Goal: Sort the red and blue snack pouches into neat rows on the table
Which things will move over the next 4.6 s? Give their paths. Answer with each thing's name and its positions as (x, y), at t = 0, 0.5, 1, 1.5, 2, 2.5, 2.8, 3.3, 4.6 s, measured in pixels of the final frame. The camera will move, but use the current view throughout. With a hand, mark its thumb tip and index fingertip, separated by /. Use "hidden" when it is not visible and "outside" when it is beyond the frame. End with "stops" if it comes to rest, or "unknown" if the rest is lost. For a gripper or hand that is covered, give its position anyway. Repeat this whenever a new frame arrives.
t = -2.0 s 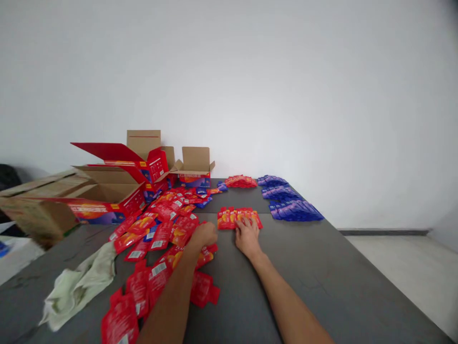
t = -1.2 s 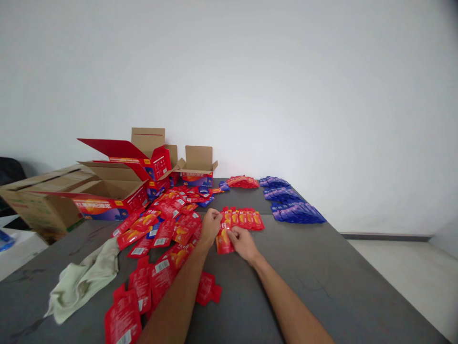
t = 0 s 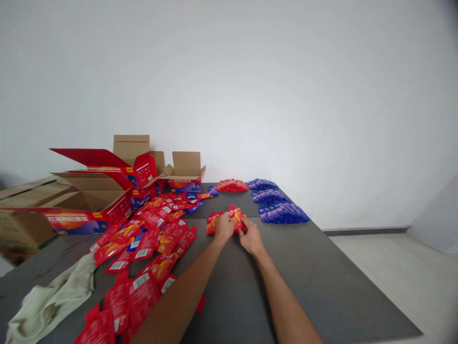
red snack pouch: (185, 241) (185, 241) (185, 241) (177, 238) (210, 227) (226, 218) (230, 218) (228, 220) (229, 224)
right hand: (241, 230)/(240, 219) (245, 233)/(243, 223) (229, 239)/(226, 227) (222, 241)/(216, 233) (217, 234)/(218, 224) (233, 225)/(233, 220) (236, 229)/(233, 220) (236, 230)/(235, 223) (198, 238)/(193, 242)

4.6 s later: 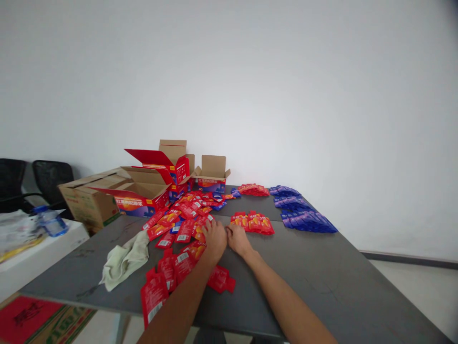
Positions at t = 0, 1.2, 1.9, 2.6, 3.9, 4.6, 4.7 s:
red snack pouch: (202, 230) (230, 218) (248, 220) (248, 221) hidden hidden hidden
red snack pouch: hidden (206, 229) (206, 229) (206, 229) (221, 210) (241, 215) (241, 216)
left hand: (221, 229)/(220, 224) (230, 227)/(229, 215) (245, 229)/(248, 223) (235, 230)/(235, 224) (218, 211)/(219, 212) (241, 224)/(241, 213) (239, 225)/(242, 216)
right hand: (228, 230)/(223, 233) (239, 225)/(240, 221) (253, 228)/(250, 222) (248, 230)/(244, 230) (236, 228)/(233, 224) (247, 222)/(246, 218) (246, 225)/(245, 222)

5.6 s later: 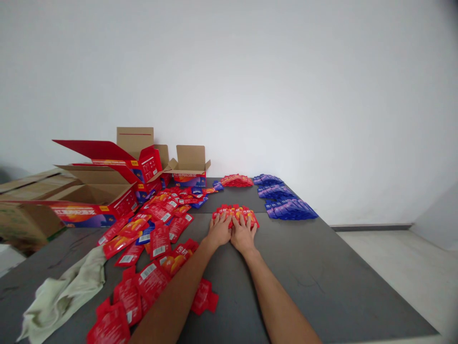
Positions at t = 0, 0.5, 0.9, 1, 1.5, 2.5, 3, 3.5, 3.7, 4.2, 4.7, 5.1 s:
red snack pouch: (179, 257) (179, 257) (179, 257) (176, 260) (187, 257) (217, 240) (229, 232) (245, 217) (247, 216) (246, 217) (248, 219) hidden
left hand: (231, 229)/(231, 216) (220, 234)/(220, 215) (201, 239)/(201, 230) (195, 241)/(194, 235) (194, 237)/(197, 235) (217, 219)/(217, 224) (225, 234)/(225, 230) (245, 227)/(247, 217) (246, 224)/(246, 214) (246, 226)/(245, 216) (228, 236)/(228, 227) (207, 248)/(206, 241)
right hand: (232, 229)/(234, 216) (227, 230)/(223, 226) (211, 241)/(209, 246) (206, 243)/(205, 249) (206, 244)/(204, 250) (224, 230)/(225, 241) (238, 225)/(237, 227) (250, 228)/(249, 216) (252, 223)/(249, 215) (251, 226)/(249, 216) (237, 233)/(235, 222) (221, 244)/(217, 233)

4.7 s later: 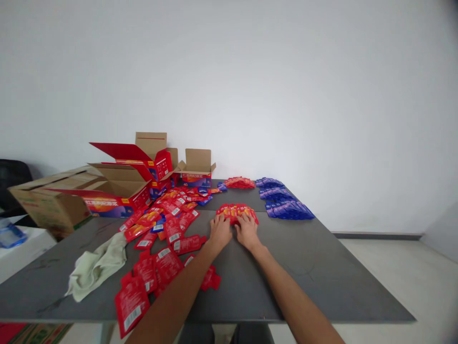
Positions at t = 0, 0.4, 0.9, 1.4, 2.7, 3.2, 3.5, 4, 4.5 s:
red snack pouch: (188, 245) (188, 245) (203, 237) (210, 234) (231, 232) (232, 233) (232, 232) (230, 242) (229, 244)
left hand: (229, 229)/(230, 221) (211, 238)/(210, 232) (223, 232)/(227, 230) (229, 228)/(233, 225) unknown
right hand: (238, 226)/(236, 217) (223, 234)/(220, 226) (228, 228)/(224, 228) (232, 224)/(229, 220) (241, 216)/(240, 220) (240, 216)/(238, 221) (240, 215)/(237, 219) (233, 221)/(233, 227) (232, 222)/(231, 228)

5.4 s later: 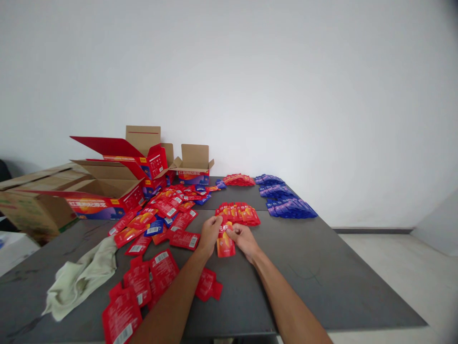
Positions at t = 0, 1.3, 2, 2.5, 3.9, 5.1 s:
red snack pouch: (226, 241) (240, 211) (243, 212) (242, 213) (242, 213) hidden
red snack pouch: (185, 240) (185, 240) (185, 240) (185, 240) (195, 230) (233, 209)
left hand: (223, 217)/(224, 223) (239, 221)/(241, 211) (240, 218)/(242, 212) (238, 221)/(238, 213) (213, 229)/(213, 223) unknown
right hand: (228, 230)/(231, 235) (243, 221)/(245, 212) (249, 218)/(247, 214) (246, 220)/(245, 214) (231, 227)/(226, 225) (239, 219)/(238, 211)

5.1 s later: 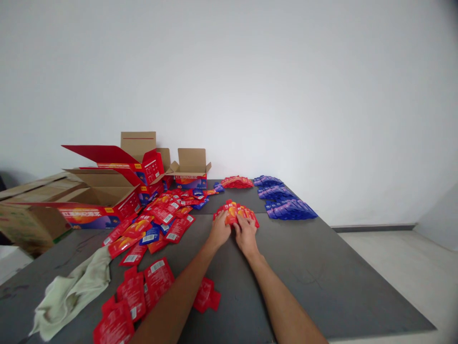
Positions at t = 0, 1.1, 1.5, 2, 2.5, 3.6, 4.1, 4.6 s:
red snack pouch: (206, 296) (206, 296) (206, 296) (206, 296) (207, 265) (225, 232) (227, 228) (221, 219)
right hand: (236, 223)/(235, 215) (240, 225)/(238, 216) (238, 225)/(236, 217) (206, 269)/(205, 258) (213, 267)/(210, 256) (235, 224)/(236, 233) (236, 223)/(234, 231) (227, 234)/(229, 221)

